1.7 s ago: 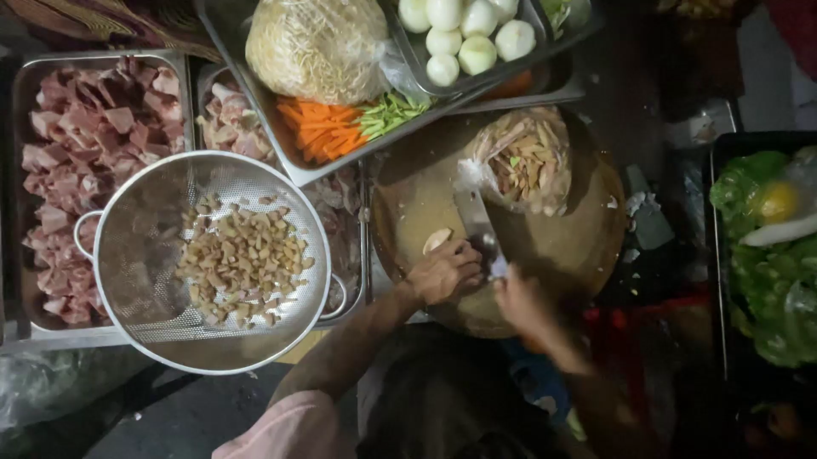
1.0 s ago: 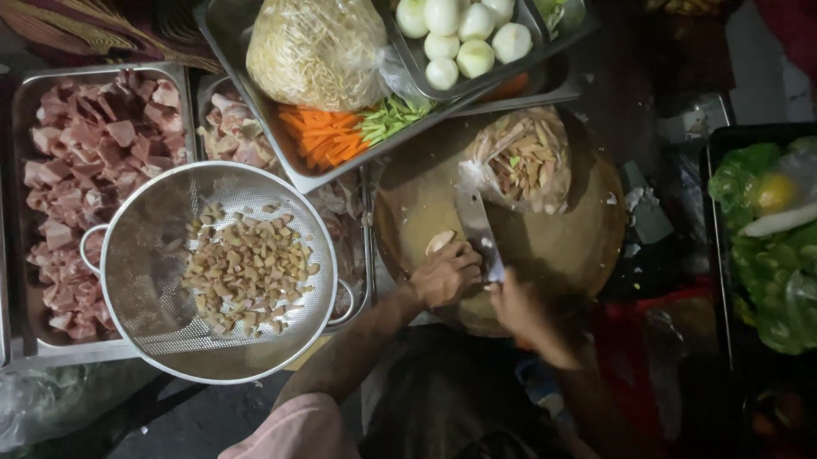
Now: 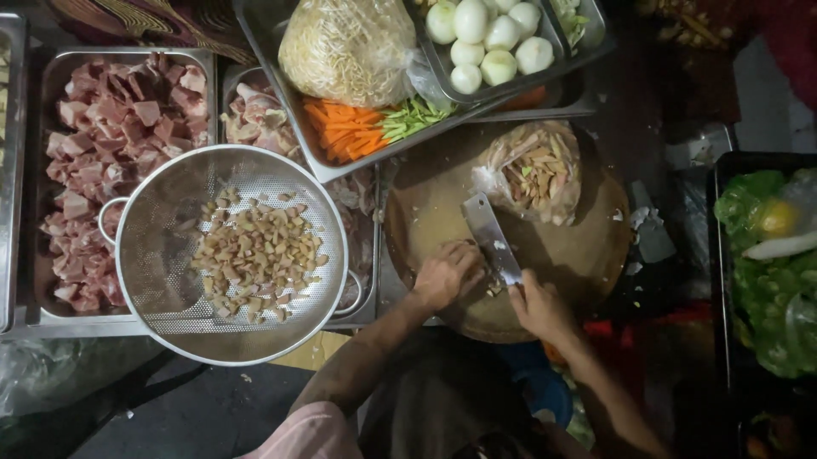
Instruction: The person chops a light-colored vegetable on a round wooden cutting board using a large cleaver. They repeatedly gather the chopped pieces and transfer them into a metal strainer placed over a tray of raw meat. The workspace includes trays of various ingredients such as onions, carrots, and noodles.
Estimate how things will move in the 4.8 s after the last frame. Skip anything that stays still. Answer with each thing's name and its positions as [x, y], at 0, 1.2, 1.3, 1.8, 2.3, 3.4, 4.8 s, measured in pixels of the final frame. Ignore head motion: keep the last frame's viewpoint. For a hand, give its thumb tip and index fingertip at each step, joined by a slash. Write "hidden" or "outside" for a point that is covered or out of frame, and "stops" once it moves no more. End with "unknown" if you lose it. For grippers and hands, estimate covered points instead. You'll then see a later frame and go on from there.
cleaver with wooden handle: [495, 244] [482, 247] [475, 249] [478, 247] [482, 248] [477, 249] [466, 251]
handful of pale vegetable pieces: [489, 278] [473, 278] [487, 271] [472, 279] [477, 285] [483, 277] [499, 262]
left hand: [483, 277]/[478, 257] [474, 279]/[468, 272] [471, 279]/[464, 273] [467, 283]/[463, 277] [471, 284]/[465, 279] [472, 276]/[470, 272] [458, 287]/[463, 285]
right hand: [511, 291]/[522, 286] [499, 301]/[508, 291] [486, 297]/[494, 289] [495, 290]/[503, 283] [501, 299]/[508, 285] [495, 289]/[505, 286] [477, 296]/[485, 290]

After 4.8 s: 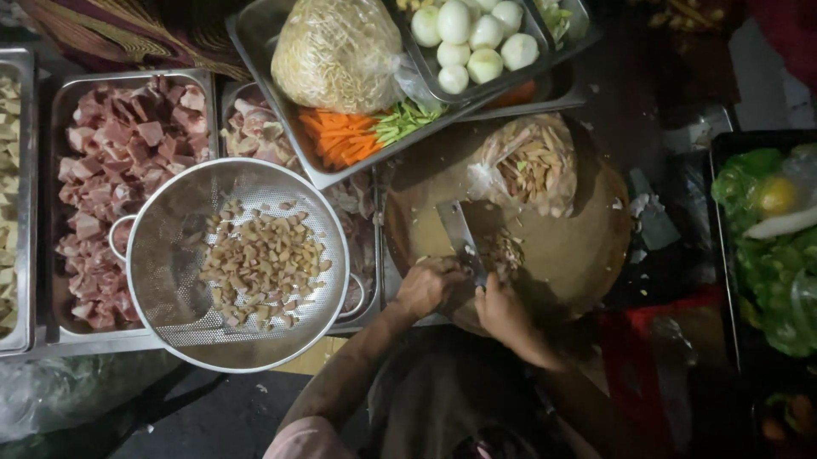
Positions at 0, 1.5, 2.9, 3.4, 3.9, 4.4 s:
cleaver with wooden handle: [466, 247] [557, 281] [434, 266] [518, 251] [529, 257] [529, 257]
handful of pale vegetable pieces: [499, 256] [510, 263] [256, 274] hidden hidden hidden
left hand: [460, 283]/[465, 281] [489, 268]/[514, 229] [216, 270]/[210, 264] [418, 256]/[425, 242] [415, 275]/[410, 256] [344, 242]/[334, 218]
right hand: [479, 291]/[487, 285] [550, 318]/[554, 315] [470, 317]/[477, 315] [550, 301]/[538, 282] unknown

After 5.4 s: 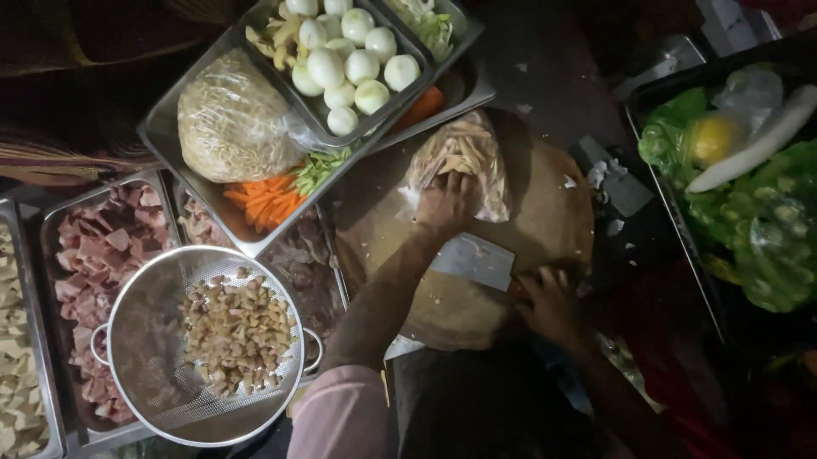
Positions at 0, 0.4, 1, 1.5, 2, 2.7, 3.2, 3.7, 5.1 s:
cleaver with wooden handle: [481, 264] [480, 272] [451, 304] [504, 265] [490, 275] [500, 258] [471, 251] [455, 251] [444, 262]
handful of pale vegetable strips: hidden [456, 175] [445, 163] [432, 253] [449, 275] [458, 279] [456, 278] [452, 286] [439, 294]
left hand: [464, 203]/[469, 177] [476, 210]/[471, 174] [463, 175]/[448, 147] [425, 249]/[425, 233] [443, 276]/[414, 235] [478, 286]/[465, 255] [461, 296]/[449, 271] [456, 294]/[451, 277] [447, 299]/[444, 294]
right hand: [518, 305]/[516, 274] [509, 311]/[515, 285] [487, 331]/[483, 312] [532, 321]/[528, 315] [524, 326]/[523, 320] [525, 309]/[538, 288] [512, 292]/[517, 276] [494, 292]/[501, 274] [474, 308]/[482, 298]

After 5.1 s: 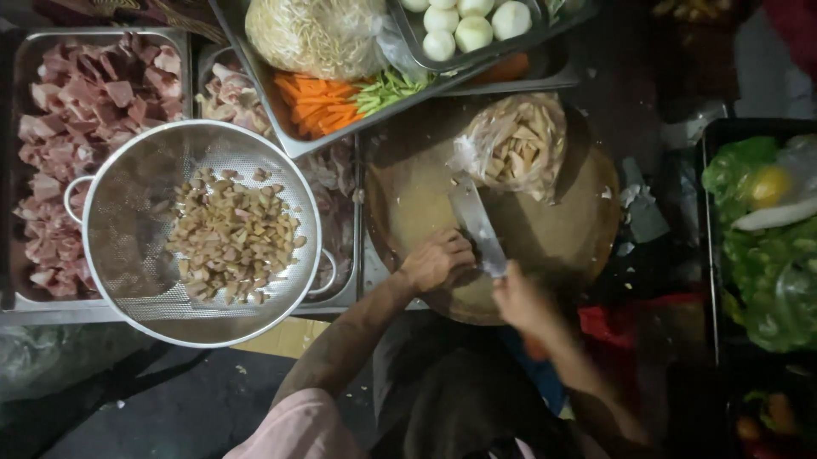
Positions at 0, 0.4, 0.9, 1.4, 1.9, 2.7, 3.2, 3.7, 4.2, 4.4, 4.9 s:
cleaver with wooden handle: [480, 232] [471, 233] [472, 224] [462, 227] [453, 227] [444, 223] [442, 229] [445, 224] [491, 217] [543, 259] [495, 272]
handful of pale vegetable strips: [467, 261] [468, 259] [461, 265] [454, 262] [462, 258] [452, 260] [464, 248] [448, 248] [471, 249] [471, 249] [495, 261]
left hand: [474, 268]/[473, 262] [467, 269]/[469, 262] [466, 269]/[458, 254] [449, 267]/[448, 249] [450, 257]/[444, 249] [444, 264]/[442, 258] [431, 266]/[430, 261] [434, 262]/[430, 261] [444, 274]/[442, 247] [471, 299]/[456, 221] [515, 262]/[506, 222]
right hand: [494, 285]/[503, 278] [482, 286]/[494, 276] [492, 274]/[500, 267] [487, 275]/[492, 257] [472, 275]/[484, 264] [470, 272]/[480, 261] [459, 278]/[468, 272] [465, 275]/[474, 266] [495, 274]/[497, 263] [542, 303]/[538, 298] [491, 315]/[491, 317]

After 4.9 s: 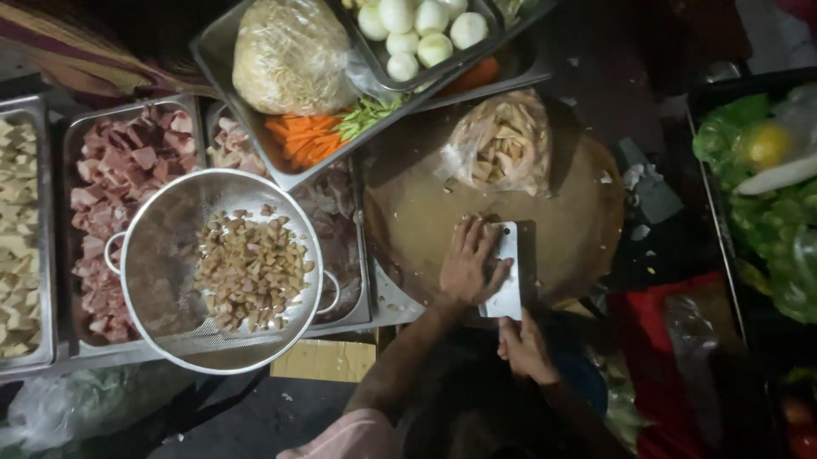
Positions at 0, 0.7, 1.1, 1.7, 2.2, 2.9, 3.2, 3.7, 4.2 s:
cleaver with wooden handle: [502, 275] [338, 305] [490, 270] [587, 219] [554, 206] [552, 220] [556, 245] [547, 274] [518, 247]
handful of pale vegetable strips: [483, 264] [236, 289] hidden hidden hidden hidden hidden hidden hidden
handful of pale vegetable strips: hidden hidden hidden hidden hidden hidden [506, 136] [486, 182] [468, 250]
left hand: [509, 262]/[496, 225] [244, 277]/[229, 270] [315, 219]/[300, 202] [528, 179]/[526, 142] [547, 185]/[520, 134] [535, 172]/[525, 143] [529, 159]/[522, 139] [480, 184]/[481, 161] [480, 276]/[457, 231]
right hand: [503, 319]/[504, 321] [393, 344]/[413, 345] [522, 314]/[521, 306] [585, 264]/[583, 261] [563, 251]/[559, 249] [566, 265]/[560, 258] [568, 294]/[570, 300] [566, 323]/[564, 321] [544, 285]/[552, 283]

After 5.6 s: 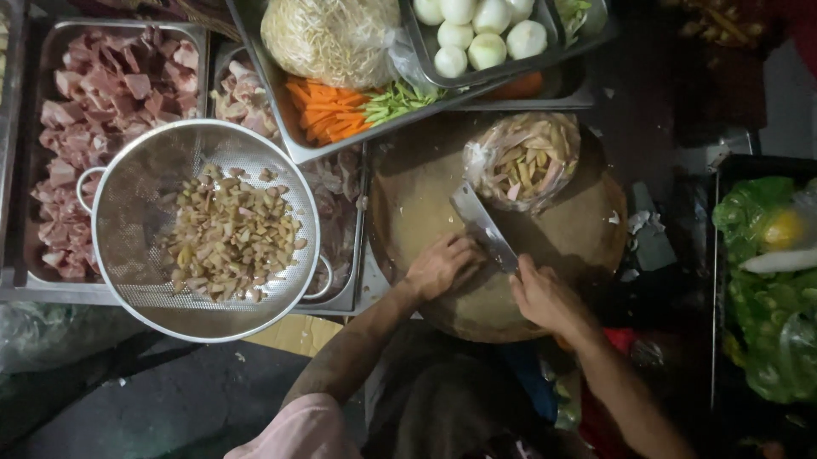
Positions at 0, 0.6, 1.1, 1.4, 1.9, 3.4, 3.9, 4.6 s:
cleaver with wooden handle: [488, 232] [480, 232] [480, 238] [479, 236] [486, 230] [453, 231] [451, 234] [443, 234]
handful of pale vegetable strips: [475, 259] [469, 261] [466, 263] [461, 265] [461, 258] [445, 265] [436, 263] [451, 257]
left hand: [480, 271]/[476, 258] [472, 271]/[471, 259] [471, 271]/[472, 256] [471, 271]/[466, 253] [460, 276]/[459, 236] [443, 277]/[437, 254] [437, 272]/[428, 259] [437, 272]/[434, 257]
right hand: [512, 280]/[520, 269] [497, 281]/[508, 272] [493, 285]/[503, 280] [494, 286]/[504, 280] [506, 281]/[517, 266] [469, 282]/[481, 272] [460, 290]/[473, 278] [458, 282]/[468, 273]

